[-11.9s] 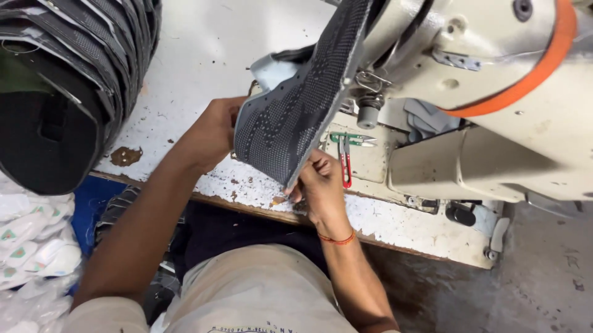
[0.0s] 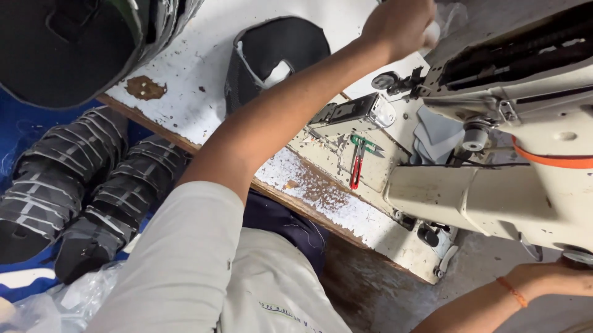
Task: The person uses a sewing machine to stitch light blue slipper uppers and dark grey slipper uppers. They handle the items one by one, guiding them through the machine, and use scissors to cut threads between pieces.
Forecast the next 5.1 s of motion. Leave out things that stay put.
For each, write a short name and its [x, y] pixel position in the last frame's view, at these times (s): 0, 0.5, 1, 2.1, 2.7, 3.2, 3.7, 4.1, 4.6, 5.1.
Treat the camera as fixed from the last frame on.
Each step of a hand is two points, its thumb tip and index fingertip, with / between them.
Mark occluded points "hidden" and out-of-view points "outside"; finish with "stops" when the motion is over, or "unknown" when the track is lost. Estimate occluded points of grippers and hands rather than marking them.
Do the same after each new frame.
red thread snips: [357, 166] [357, 166] [357, 166] [357, 166] [355, 163] [349, 237] [366, 206] [354, 219] [369, 212] [369, 199]
left hand: [438, 43]/[414, 40] [413, 13]/[400, 25] [302, 140]/[292, 146] [344, 174]/[345, 179] [292, 203]/[300, 200] [340, 179]/[350, 174] [341, 195]/[357, 187] [346, 186]/[361, 179] [345, 181]/[363, 174] [349, 190]/[367, 181]

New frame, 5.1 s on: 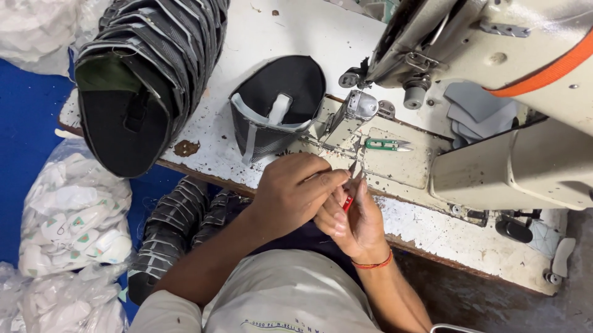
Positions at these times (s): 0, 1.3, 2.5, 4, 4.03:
red thread snips: [351, 190] [367, 192] [362, 201] [365, 207] [366, 207]
left hand: [336, 187]/[345, 174] outside [356, 134]/[356, 125] [363, 144]/[361, 131] [363, 144]/[361, 131]
right hand: [368, 180]/[345, 203] [368, 203]/[383, 196] [366, 216]/[379, 209] stops

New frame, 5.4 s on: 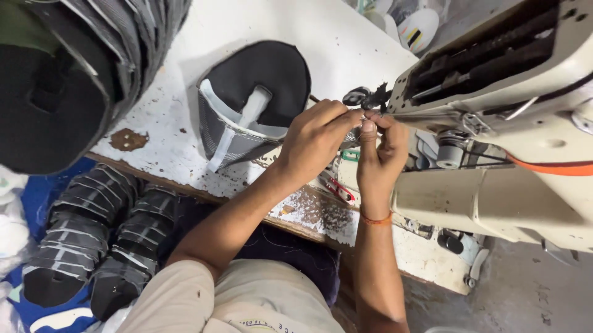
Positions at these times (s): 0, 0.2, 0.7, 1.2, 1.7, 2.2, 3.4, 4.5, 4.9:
grey knit slipper upper with light blue lining: [253, 102] [253, 102] [253, 102] [253, 102] [253, 102] [267, 103] [264, 157] [297, 163] [317, 157]
left hand: [347, 124]/[360, 112] [346, 122]/[358, 110] [352, 123]/[352, 103] [344, 107]/[356, 96] [322, 149]/[323, 124] [234, 132]/[218, 118] [268, 225]/[266, 183] [282, 239]/[276, 186] [318, 173]/[318, 158]
right hand: [371, 126]/[375, 122] [370, 118]/[373, 118] [435, 169]/[447, 174] [321, 215]/[319, 220] [304, 209]/[301, 206] [294, 180]/[309, 159] [303, 243]/[310, 244] [307, 215]/[304, 211] [337, 155]/[336, 159]

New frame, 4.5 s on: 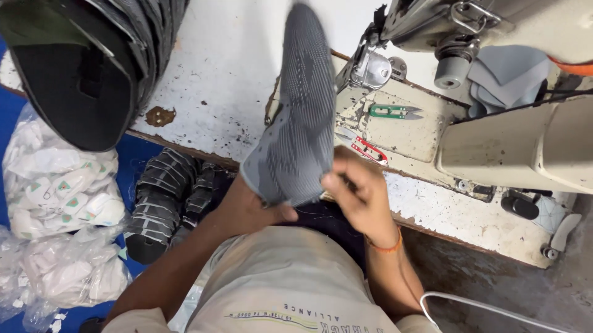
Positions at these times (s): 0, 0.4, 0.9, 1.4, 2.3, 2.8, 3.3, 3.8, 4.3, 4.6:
grey knit slipper upper with light blue lining: [298, 125] [321, 113] [336, 97] [326, 84] [340, 67] [346, 59] [332, 101] [343, 96] [366, 58] [336, 69]
red thread snips: [365, 149] [365, 149] [365, 149] [365, 149] [365, 149] [365, 149] [365, 149] [365, 149] [365, 149] [417, 135]
black slipper upper with green lining: [72, 79] [72, 79] [72, 79] [72, 79] [72, 79] [72, 79] [72, 79] [72, 79] [72, 79] [55, 92]
left hand: [298, 207]/[289, 153] [328, 133]/[331, 116] [332, 115]/[337, 103] [331, 90]/[337, 83] [329, 97]/[338, 60] [328, 96]/[331, 66] [347, 48]/[336, 27] [360, 7]/outside outside [73, 38]/[38, 34]
right hand: [324, 180]/[322, 176] [354, 109]/[355, 114] [358, 109]/[372, 108] [353, 112]/[353, 105] [358, 120]/[353, 117] [355, 118]/[352, 113] [352, 115]/[349, 110] [345, 114]/[344, 125] [341, 141]/[351, 126] [408, 154]/[417, 143]

